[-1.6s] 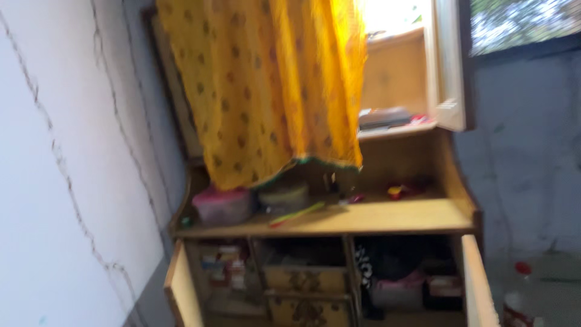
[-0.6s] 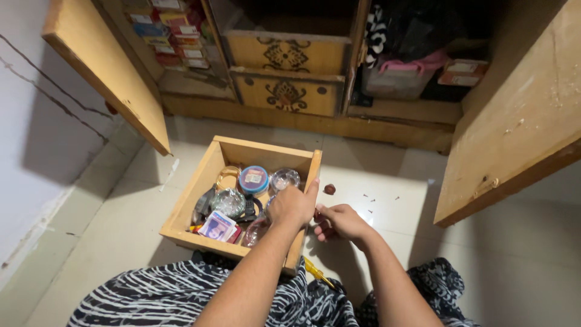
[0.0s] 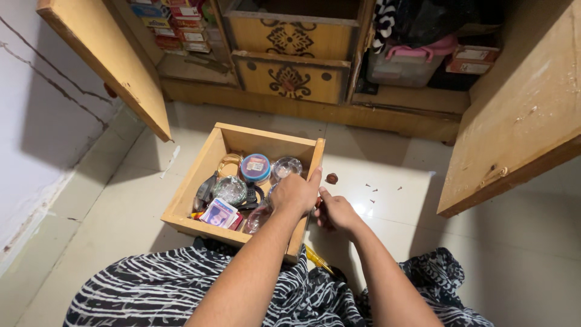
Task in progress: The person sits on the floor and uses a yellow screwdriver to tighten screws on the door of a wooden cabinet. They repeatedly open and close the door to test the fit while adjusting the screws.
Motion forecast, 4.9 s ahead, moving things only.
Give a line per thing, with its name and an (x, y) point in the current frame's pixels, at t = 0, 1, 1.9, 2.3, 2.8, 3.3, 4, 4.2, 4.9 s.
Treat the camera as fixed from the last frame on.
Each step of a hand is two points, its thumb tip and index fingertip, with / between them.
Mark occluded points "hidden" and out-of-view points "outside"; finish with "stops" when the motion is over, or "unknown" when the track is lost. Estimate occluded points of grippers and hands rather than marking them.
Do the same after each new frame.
reddish-brown round knob: (319, 205) (319, 203) (317, 203) (318, 203) (322, 198) (347, 186) hidden hidden hidden
left hand: (320, 170)/(302, 194) (318, 168)/(301, 192) (318, 168)/(303, 193) (318, 169)/(304, 194) (318, 169)/(301, 191) (321, 168)/(303, 189) (68, 171)/(64, 180) (33, 177)/(30, 182) (66, 87)/(88, 108)
right hand: (322, 187)/(319, 212) (321, 187)/(319, 214) (321, 189)/(318, 211) (321, 188)/(317, 212) (323, 208)/(322, 197) (351, 178)/(344, 181) (269, 190)/(258, 198) (227, 205)/(220, 218) (186, 144)/(193, 173)

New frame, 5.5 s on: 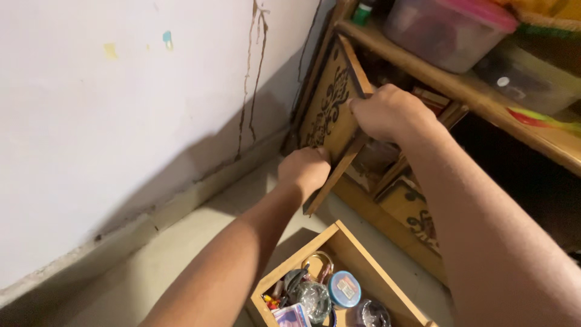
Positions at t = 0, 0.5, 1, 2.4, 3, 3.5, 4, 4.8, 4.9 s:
left hand: (318, 160)/(320, 167) (315, 161)/(315, 170) (313, 160)/(313, 174) (318, 159)/(313, 171) (311, 160)/(309, 174) (313, 162)/(314, 170) (313, 158)/(311, 172) (295, 147)/(294, 153) (296, 150)/(298, 153)
right hand: (351, 101)/(371, 117) (347, 109)/(367, 121) (345, 110)/(364, 125) (348, 112)/(365, 126) (345, 108)/(363, 122) (344, 111)/(364, 121) (348, 105)/(361, 128) (298, 189)/(315, 174) (292, 184)/(307, 181)

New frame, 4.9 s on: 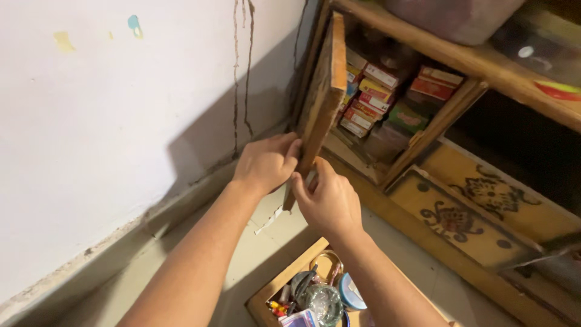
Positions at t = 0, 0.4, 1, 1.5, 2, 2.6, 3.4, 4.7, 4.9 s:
dark red round knob: hidden hidden hidden hidden hidden (309, 156) (310, 161) (319, 164) (313, 161)
left hand: (297, 140)/(299, 144) (299, 142)/(305, 149) (307, 143)/(307, 155) (305, 147)/(304, 147) (306, 134)/(301, 159) (305, 135)/(292, 161) (312, 151)/(306, 163) (321, 156)/(319, 159) (311, 143)/(311, 166)
right hand: (296, 179)/(312, 174) (297, 174)/(314, 165) (306, 172)/(319, 171) (307, 173)/(322, 170) (309, 173)/(323, 172) (311, 175)/(328, 170) (316, 178)/(330, 176) (321, 176)/(333, 175) (321, 175)/(334, 176)

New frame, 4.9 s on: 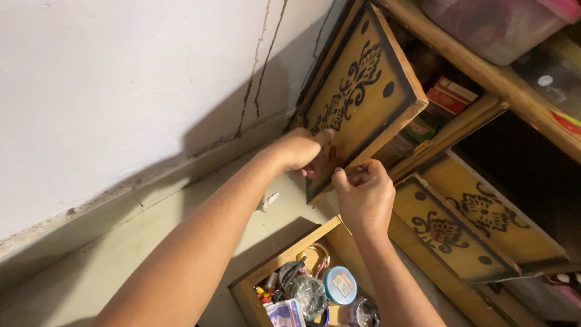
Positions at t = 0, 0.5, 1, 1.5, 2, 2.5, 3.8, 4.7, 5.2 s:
left hand: (333, 135)/(327, 159) (337, 138)/(335, 160) (341, 146)/(337, 153) (339, 144)/(332, 156) (338, 146)/(331, 158) (337, 151)/(336, 152) (334, 139)/(334, 158) (336, 154)/(332, 151) (334, 146)/(330, 156)

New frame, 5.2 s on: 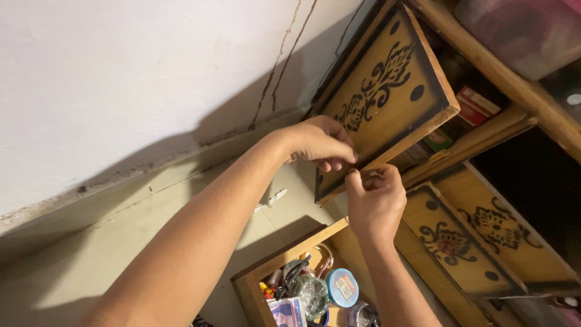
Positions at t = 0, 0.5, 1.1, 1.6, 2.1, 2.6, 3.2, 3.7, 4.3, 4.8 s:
left hand: (354, 148)/(348, 158) (361, 152)/(357, 149) (358, 146)/(351, 149) (358, 154)/(354, 140) (360, 158)/(358, 143) (361, 150)/(355, 143) (354, 135)/(349, 153) (360, 145)/(347, 158) (357, 143)/(352, 160) (358, 146)/(353, 150)

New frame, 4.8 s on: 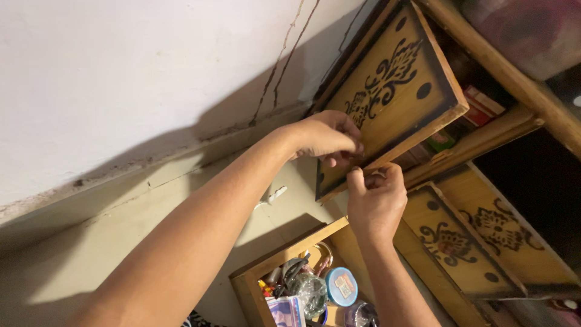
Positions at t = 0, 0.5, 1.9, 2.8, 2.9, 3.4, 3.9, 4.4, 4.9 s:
dark red round knob: (355, 153) (351, 121) hidden (348, 160) (344, 157) (329, 148) (345, 153) stops
left hand: (362, 144)/(356, 148) (363, 119)/(347, 119) (343, 195)/(345, 179) (346, 155)/(347, 153) (345, 153)/(347, 152) (324, 137)/(335, 147) (336, 141)/(340, 145) (329, 135)/(337, 140) (340, 140)/(347, 139)
right hand: (355, 169)/(369, 173) (355, 174)/(380, 170) outside (389, 163)/(403, 152) (381, 156)/(380, 152) (365, 147)/(368, 151) (364, 148)/(365, 150) (360, 146)/(362, 149) (359, 147)/(360, 151)

